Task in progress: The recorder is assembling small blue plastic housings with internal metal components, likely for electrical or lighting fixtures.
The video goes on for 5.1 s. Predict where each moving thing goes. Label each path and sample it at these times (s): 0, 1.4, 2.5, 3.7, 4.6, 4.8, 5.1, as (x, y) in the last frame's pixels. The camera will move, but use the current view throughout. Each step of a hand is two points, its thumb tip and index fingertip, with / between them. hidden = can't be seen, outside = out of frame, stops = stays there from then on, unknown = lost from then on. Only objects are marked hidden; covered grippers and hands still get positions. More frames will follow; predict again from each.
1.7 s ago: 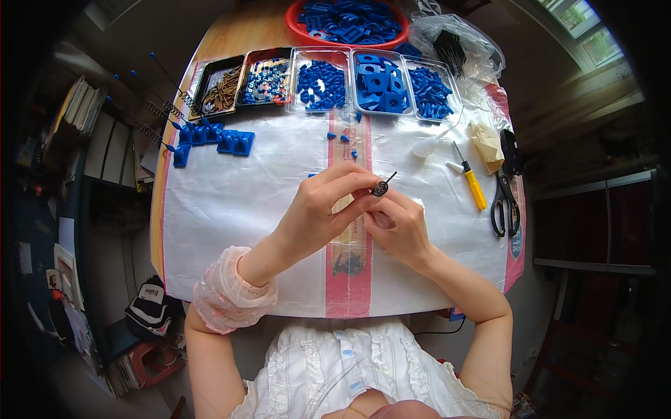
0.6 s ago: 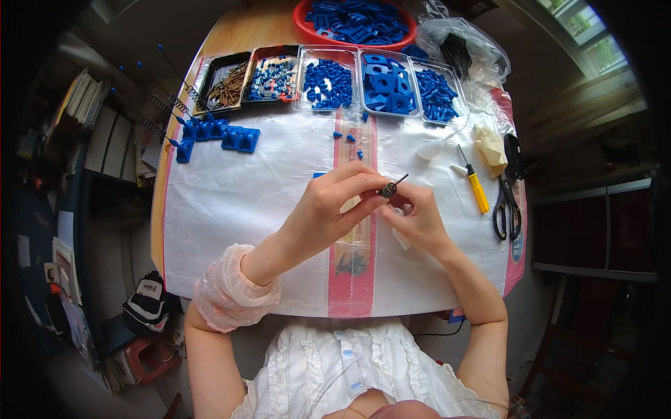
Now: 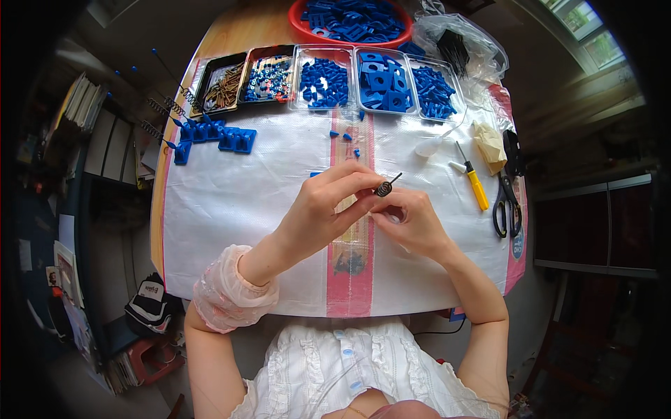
crumpled white tissue: (395, 219) (394, 218) (425, 202) (457, 211) stops
right hand: (379, 212)/(378, 207) (377, 210)/(379, 206) (415, 194)/(418, 194) (374, 200)/(375, 196) stops

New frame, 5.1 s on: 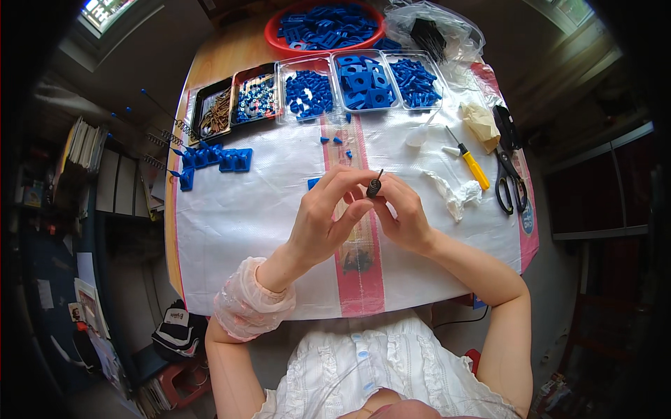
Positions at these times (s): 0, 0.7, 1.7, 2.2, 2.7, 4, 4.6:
black coiled antenna rod with blue tip: (373, 188) (400, 183) (394, 176) stops
left hand: (374, 201)/(369, 182) (115, 278)/(110, 274) (238, 327)/(237, 328) (240, 322)/(238, 325) (236, 321)/(234, 322) (237, 320)/(236, 322) (237, 319)/(232, 315)

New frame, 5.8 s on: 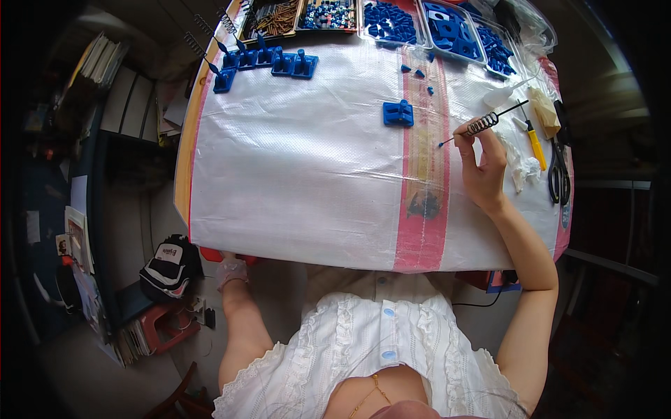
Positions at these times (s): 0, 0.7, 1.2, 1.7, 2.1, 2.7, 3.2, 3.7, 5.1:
black coiled antenna rod with blue tip: (482, 124) (484, 124) (485, 126) (485, 126) (485, 127) (485, 128) (484, 127) (486, 130) (469, 131)
left hand: (238, 261)/(234, 260) (238, 263)/(234, 260) (243, 271)/(240, 275) (246, 271)/(242, 274) (246, 269)/(243, 269) (245, 269)/(242, 272) (246, 272)/(242, 276) (234, 244)/(214, 246) (107, 215)/(88, 221)

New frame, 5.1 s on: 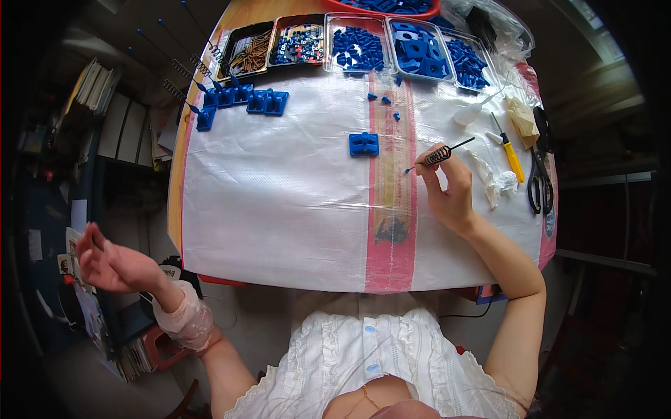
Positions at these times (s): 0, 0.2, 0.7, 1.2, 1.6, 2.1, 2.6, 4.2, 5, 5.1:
black coiled antenna rod with blue tip: (437, 156) (438, 157) (439, 153) (441, 152) (433, 155) (472, 172) (482, 151) (437, 159) (438, 148) (437, 148)
left hand: (113, 241)/(96, 245) (309, 185)/(317, 168) (307, 122)/(317, 108) (281, 168)/(289, 161) (406, 171)/(409, 144) (408, 180)/(410, 163) (411, 190)/(410, 184) (338, 103)/(351, 88) (383, 102)/(384, 98) (384, 100)/(385, 96)
right hand: (421, 166)/(422, 162) (424, 167)/(425, 163) (423, 165)/(425, 162) (424, 164)/(426, 159) (423, 166)/(425, 161) (435, 169)/(439, 166) (439, 172)/(442, 167) (456, 203)/(466, 206) (454, 187)/(465, 191) (454, 187)/(463, 192)

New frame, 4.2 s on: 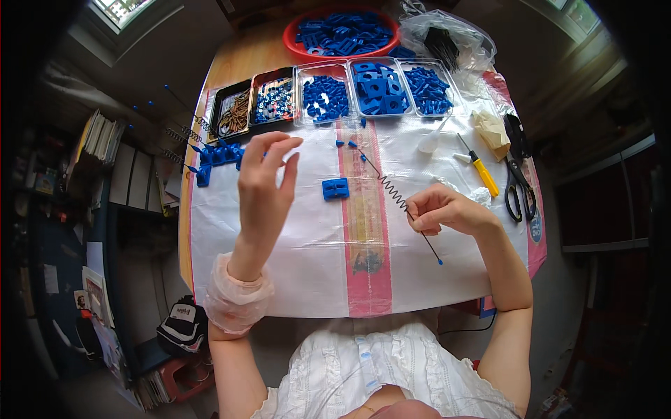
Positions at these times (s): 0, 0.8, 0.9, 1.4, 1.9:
black coiled antenna rod with blue tip: (393, 193) (396, 181) (395, 182) (387, 201) (385, 213)
small blue plastic cone cap: (352, 145) (345, 152) (344, 153) (339, 159) (336, 175)
left hand: (299, 159)/(305, 146) (348, 144)/(348, 141) (348, 143)/(348, 138) (337, 165)/(341, 155) (336, 180)/(343, 170)
right hand: (416, 229)/(427, 230) (416, 214)/(427, 216) (415, 214)/(427, 217) (416, 234)/(427, 234) (415, 243)/(427, 243)

